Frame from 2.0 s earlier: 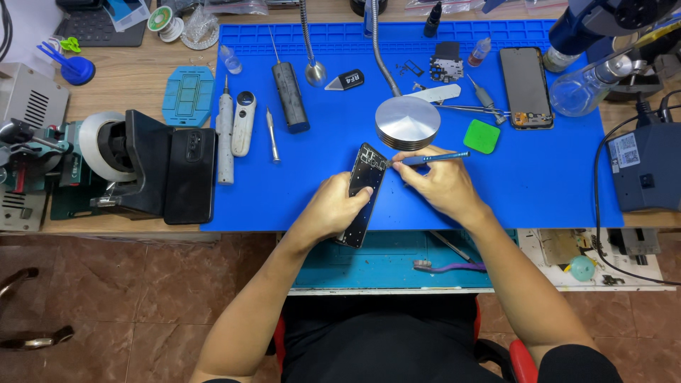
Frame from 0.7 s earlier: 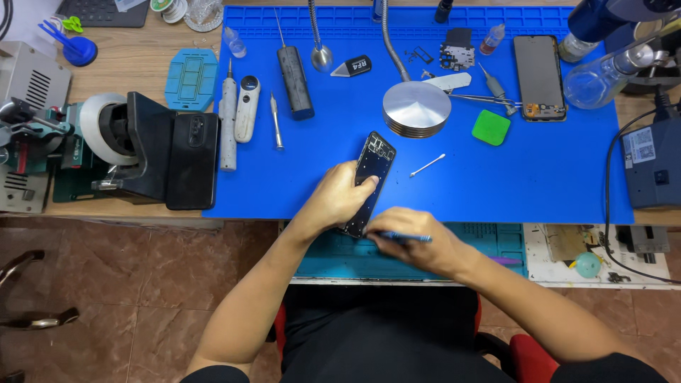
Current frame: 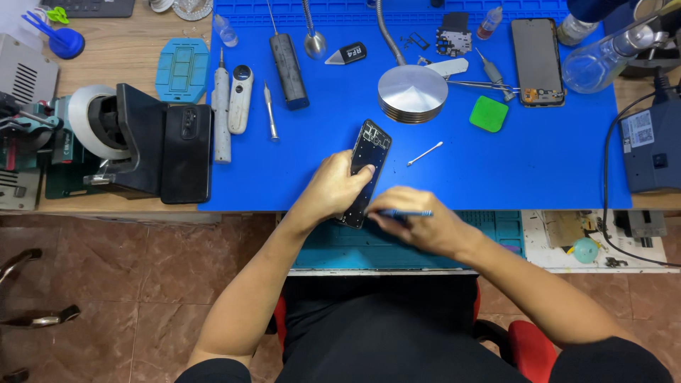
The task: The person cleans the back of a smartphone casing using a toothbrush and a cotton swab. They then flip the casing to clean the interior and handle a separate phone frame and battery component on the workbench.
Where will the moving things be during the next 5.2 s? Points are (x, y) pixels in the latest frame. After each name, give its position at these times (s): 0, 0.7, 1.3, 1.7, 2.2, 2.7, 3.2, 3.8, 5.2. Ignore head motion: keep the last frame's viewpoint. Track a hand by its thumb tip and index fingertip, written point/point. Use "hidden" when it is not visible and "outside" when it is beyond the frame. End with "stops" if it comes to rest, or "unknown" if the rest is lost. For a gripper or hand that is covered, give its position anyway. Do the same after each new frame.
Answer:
black smartphone casing: (364, 174) (361, 177) (365, 194) (371, 202) (373, 209) (371, 207) (365, 204) (362, 211) (333, 136)
small blue-handled brush: (398, 213) (421, 149) (469, 177) (435, 189) (410, 195) (442, 173) (419, 201) (416, 204) (453, 195)
left hand: (372, 175)/(368, 177) (371, 176)/(364, 181) (386, 191)/(386, 202) (392, 198)/(392, 211) (386, 204)/(385, 214) (386, 207)/(392, 216) (362, 187)/(390, 197) (360, 183)/(391, 207) (334, 131)/(353, 115)
right hand: (374, 218)/(371, 214) (397, 154)/(395, 150) (438, 159)/(428, 154) (410, 175)/(404, 166) (386, 179)/(382, 172) (411, 164)/(409, 154) (388, 194)/(384, 185) (384, 198)/(379, 190) (413, 186)/(412, 170)

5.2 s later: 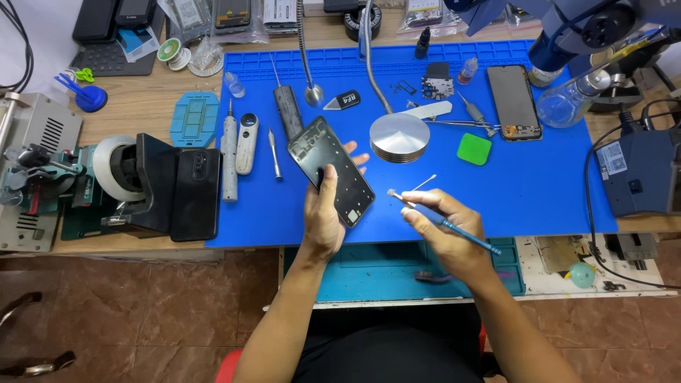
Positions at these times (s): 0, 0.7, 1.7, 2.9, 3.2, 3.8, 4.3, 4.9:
small blue-handled brush: (444, 222) (395, 236) (406, 248) (413, 224) (412, 230) (412, 225) (420, 201) (452, 184)
left hand: (331, 169)/(348, 154) (342, 181)/(340, 151) (333, 181)/(332, 155) (348, 175)/(346, 154) (348, 177)/(345, 156) (346, 178)/(344, 157) (345, 176)/(344, 155) (333, 173)/(337, 150)
right hand: (406, 216)/(405, 201) (368, 228)/(363, 223) (381, 238)/(377, 235) (390, 217)/(386, 217) (388, 223)/(382, 222) (387, 216)/(383, 215) (397, 191)/(392, 186) (423, 195)/(426, 188)

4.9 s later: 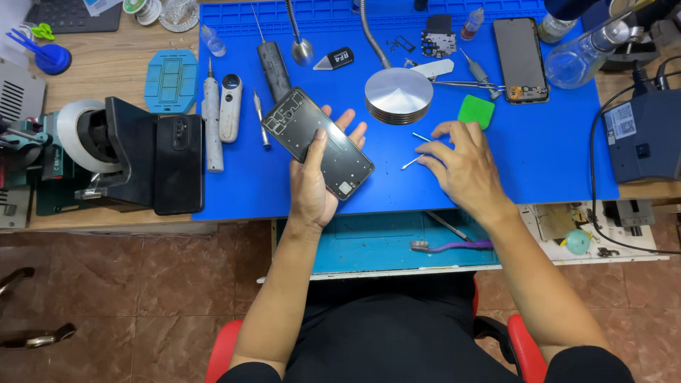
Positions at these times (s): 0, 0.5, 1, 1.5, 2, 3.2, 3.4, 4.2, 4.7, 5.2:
black smartphone casing: (318, 145) (325, 149) (329, 147) (342, 145) stops
white cotton swab: (415, 161) (399, 171) (423, 157) (392, 184) (391, 184) (627, 38) (630, 39) (406, 186) (393, 191) (393, 191)
left hand: (325, 139)/(329, 114) (334, 145)/(335, 118) (347, 143)/(343, 122) (363, 140)/(365, 130) (362, 142)/(361, 129) (358, 148)/(358, 129) (363, 148)/(364, 136) (365, 142)/(362, 128) (364, 144)/(364, 131) (363, 147)/(362, 133)
right hand: (421, 163)/(424, 156) (404, 182)/(403, 180) (425, 171)/(417, 156) (394, 190)/(392, 187) (389, 188)/(389, 189) (626, 53)/(623, 51) (625, 53)/(625, 50) (405, 190)/(403, 187) (389, 196)/(388, 195) (390, 196)/(389, 195)

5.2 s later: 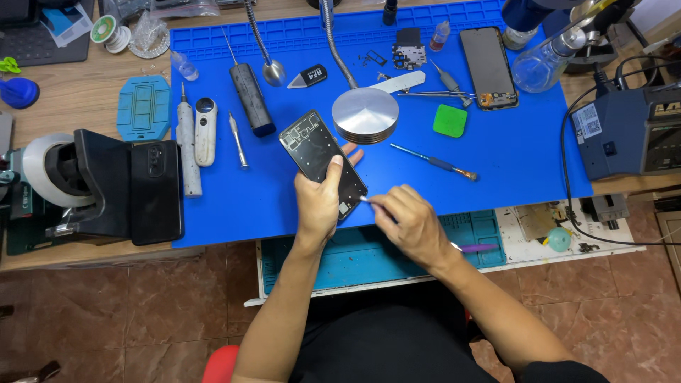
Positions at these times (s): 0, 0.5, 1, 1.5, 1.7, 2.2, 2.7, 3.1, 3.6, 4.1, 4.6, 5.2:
black smartphone casing: (323, 166) (322, 166) (322, 167) (321, 167) (321, 166) (324, 167) (345, 193) (360, 205) (369, 220) (363, 207) (358, 193) (318, 148)
white cotton swab: (376, 205) (377, 199) (376, 200) (361, 178) (369, 190) (330, 123) (358, 150) (362, 155) (358, 161) (366, 160) (349, 167) (338, 212)
left hand: (342, 164)/(340, 149) (340, 164)/(339, 149) (339, 164)/(338, 150) (341, 164)/(341, 152) (342, 161)/(343, 150) (344, 164)/(338, 156) (366, 196)/(374, 188) (381, 214)/(396, 212) (385, 234)/(397, 231) (355, 192)/(390, 195) (337, 160)/(372, 153) (276, 146)/(347, 142)
right hand: (373, 210)/(371, 209) (378, 204)/(377, 204) (378, 206)/(375, 206) (363, 184)/(361, 184) (371, 196)/(369, 197) (332, 138)/(329, 137) (352, 144)/(352, 138) (363, 158)/(361, 155) (360, 165)/(362, 165) (363, 174)/(363, 167) (347, 177)/(344, 174) (338, 223)/(335, 224)

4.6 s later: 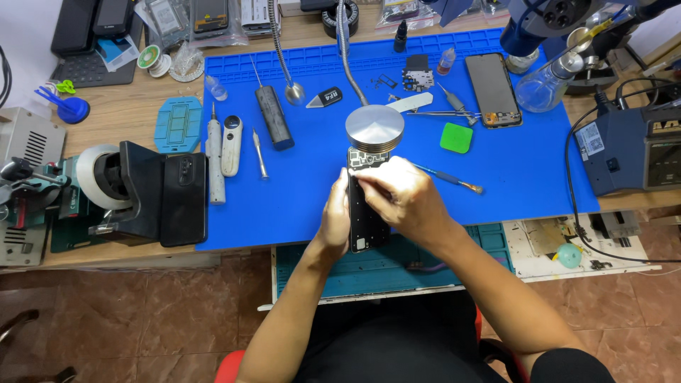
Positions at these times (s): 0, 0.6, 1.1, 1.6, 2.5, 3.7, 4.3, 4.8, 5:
black smartphone casing: (368, 202) (332, 160) (309, 166) (308, 168) (319, 171) (372, 205) (378, 216) (364, 206) (362, 200)
white cotton swab: (360, 177) (348, 219) (361, 209) (356, 219) (381, 194) (392, 168) (371, 167) (392, 169) (392, 168)
left hand: (348, 171)/(381, 165) (295, 157)/(358, 155) (268, 177)/(319, 144) (266, 177)/(317, 145) (323, 157)/(334, 151) (388, 186)/(388, 195) (404, 214)/(407, 220) (383, 198)/(392, 205) (383, 193)/(390, 196)
right hand: (358, 186)/(355, 183) (349, 229)/(346, 230) (362, 218)/(358, 215) (355, 227)/(351, 225) (383, 203)/(378, 199) (396, 180)/(392, 180) (373, 174)/(373, 172) (396, 177)/(393, 177) (395, 176)/(391, 174)

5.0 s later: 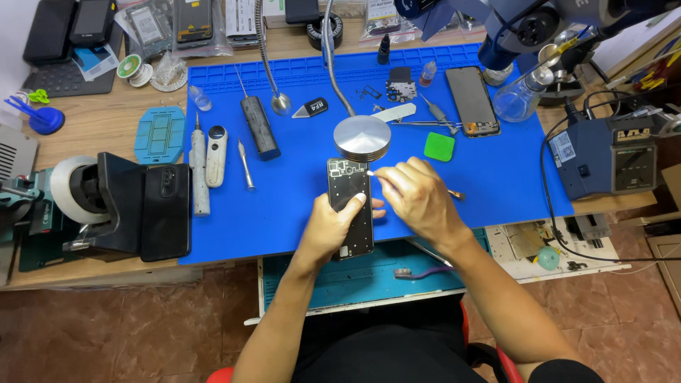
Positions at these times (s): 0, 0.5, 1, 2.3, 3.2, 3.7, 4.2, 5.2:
black smartphone casing: (350, 209) (351, 208) (350, 208) (342, 203) (311, 188) (285, 191) (287, 180) (292, 191)
white cotton swab: (379, 177) (378, 161) (375, 183) (382, 239) (404, 202) (473, 168) stops
purple toothbrush: (434, 271) (434, 271) (434, 271) (434, 271) (434, 271) (434, 271) (452, 269) (504, 141)
left hand: (371, 201)/(377, 204) (370, 200)/(378, 203) (371, 201)/(378, 203) (358, 188)/(373, 196) (319, 178)/(328, 171) (293, 178)/(300, 169) (292, 167)/(300, 158) (300, 179)/(306, 169)
right hand: (382, 184)/(378, 182) (380, 167)/(385, 169) (378, 187)/(382, 188) (387, 241)/(385, 242) (405, 209)/(400, 207) (446, 195)/(447, 199) (460, 269)/(457, 266) (483, 166)/(479, 156)

